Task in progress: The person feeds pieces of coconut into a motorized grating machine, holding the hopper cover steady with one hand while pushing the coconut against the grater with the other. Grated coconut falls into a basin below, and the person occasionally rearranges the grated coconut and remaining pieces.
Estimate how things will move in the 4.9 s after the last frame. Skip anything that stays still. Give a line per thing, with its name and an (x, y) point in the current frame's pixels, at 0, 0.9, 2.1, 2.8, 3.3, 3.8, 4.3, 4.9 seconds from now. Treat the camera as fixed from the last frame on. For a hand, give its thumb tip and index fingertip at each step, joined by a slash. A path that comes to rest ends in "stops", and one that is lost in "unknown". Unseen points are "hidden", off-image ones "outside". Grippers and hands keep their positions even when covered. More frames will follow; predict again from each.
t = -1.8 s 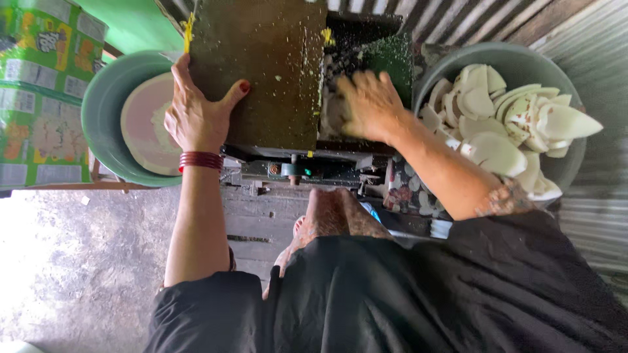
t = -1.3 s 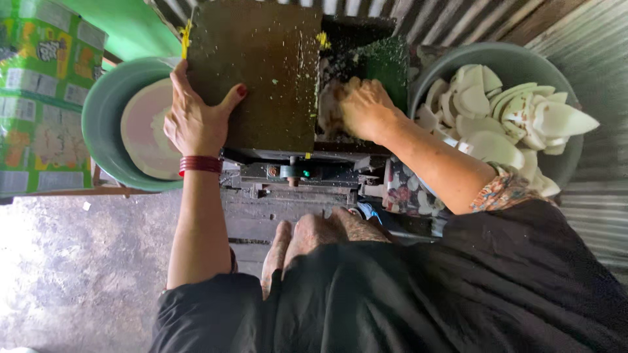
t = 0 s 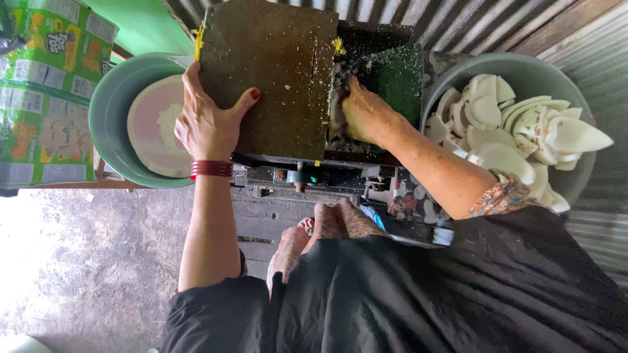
right hand: (357, 124)/(356, 109) (372, 124)/(371, 115) (359, 116)/(357, 101) (356, 125)/(353, 112) (362, 120)/(363, 93) (363, 114)/(364, 109) (355, 120)/(358, 114) (342, 126)/(343, 112)

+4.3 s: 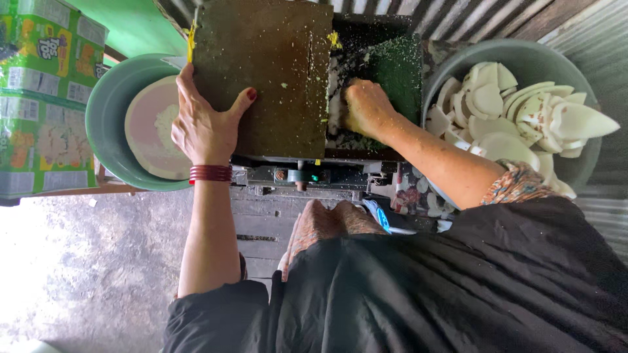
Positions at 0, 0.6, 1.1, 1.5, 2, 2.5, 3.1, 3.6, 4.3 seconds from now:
white coconut slices: hidden hidden hidden hidden hidden (503, 92) (348, 101) (338, 105) (336, 122)
right hand: (354, 114)/(357, 108) (341, 121)/(342, 106) (357, 110)/(354, 111) (348, 118)/(346, 117) (449, 62)/(447, 57) (490, 91)/(494, 70) (373, 111)/(359, 87) (358, 112)/(359, 105) (358, 129)/(360, 125)

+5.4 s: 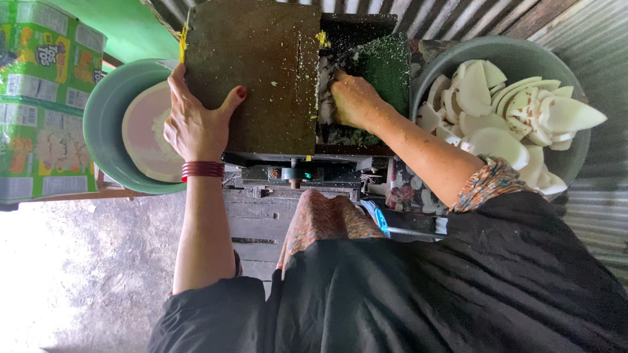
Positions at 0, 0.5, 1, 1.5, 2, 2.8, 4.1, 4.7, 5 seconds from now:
stack of curved coconut slices: (473, 88) (473, 88) (473, 88) (473, 88) (473, 88) (473, 87) (338, 60) (334, 72) (330, 75)
right hand: (344, 109)/(345, 101) (350, 103)/(354, 101) (355, 109)/(353, 108) (349, 111)/(347, 109) (345, 110)/(342, 114) (451, 78)/(475, 54) (364, 61)/(337, 33) (357, 82)/(342, 58) (350, 88)/(347, 75)

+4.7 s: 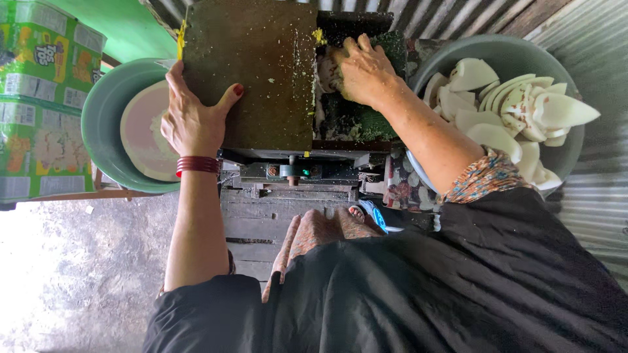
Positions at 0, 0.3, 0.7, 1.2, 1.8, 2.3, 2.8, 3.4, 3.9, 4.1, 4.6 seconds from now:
stack of curved coconut slices: (332, 72) (328, 74) (326, 82) (330, 83) (327, 91) (326, 93) (327, 95) (325, 97) (326, 100) stops
right hand: (354, 82)/(339, 58) (347, 88)/(344, 75) (342, 93)/(326, 65) (358, 92)/(351, 83) (343, 98)/(338, 83) (344, 99)/(341, 86) (352, 101)/(349, 95) (345, 103)/(340, 96) (345, 107)/(345, 106) (355, 95)/(355, 95) (348, 102)/(347, 103)

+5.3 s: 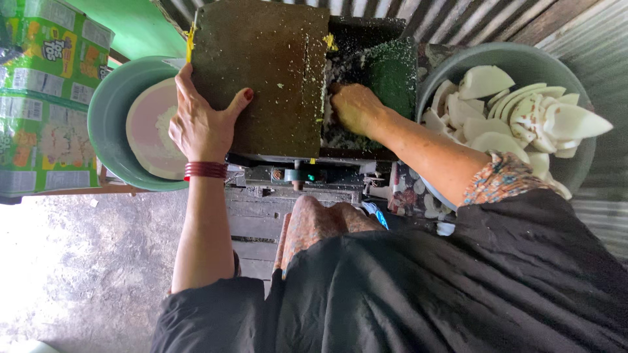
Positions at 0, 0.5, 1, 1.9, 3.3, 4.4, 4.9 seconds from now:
handful of coconut wedges: (484, 82) (484, 82) (484, 82) (474, 87) (338, 98) stops
right hand: (336, 112)/(339, 108) (349, 110)/(350, 110) (341, 111)/(338, 113) (480, 79)/(501, 64) (340, 112)/(341, 81) (363, 113)/(359, 104) (352, 108)/(341, 96)

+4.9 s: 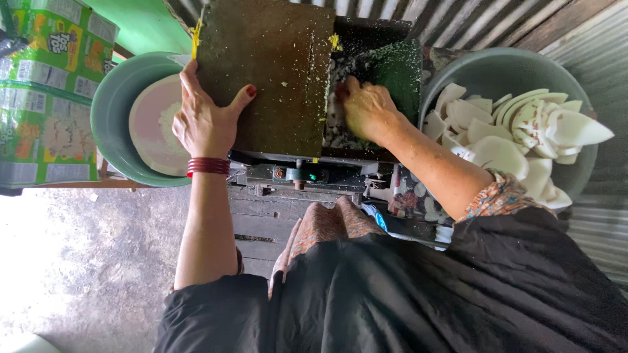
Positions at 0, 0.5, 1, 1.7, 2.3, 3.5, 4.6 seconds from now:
handful of coconut wedges: (339, 103) (341, 107) (339, 109) (338, 113) (339, 116) hidden hidden
small coconut chunks: hidden hidden hidden hidden hidden (478, 111) (344, 92)
right hand: (356, 110)/(344, 97) (365, 108)/(364, 107) (359, 110)/(354, 98) (366, 106)/(366, 108) (356, 116)/(353, 116) (460, 128)/(461, 97) (369, 104)/(356, 100)

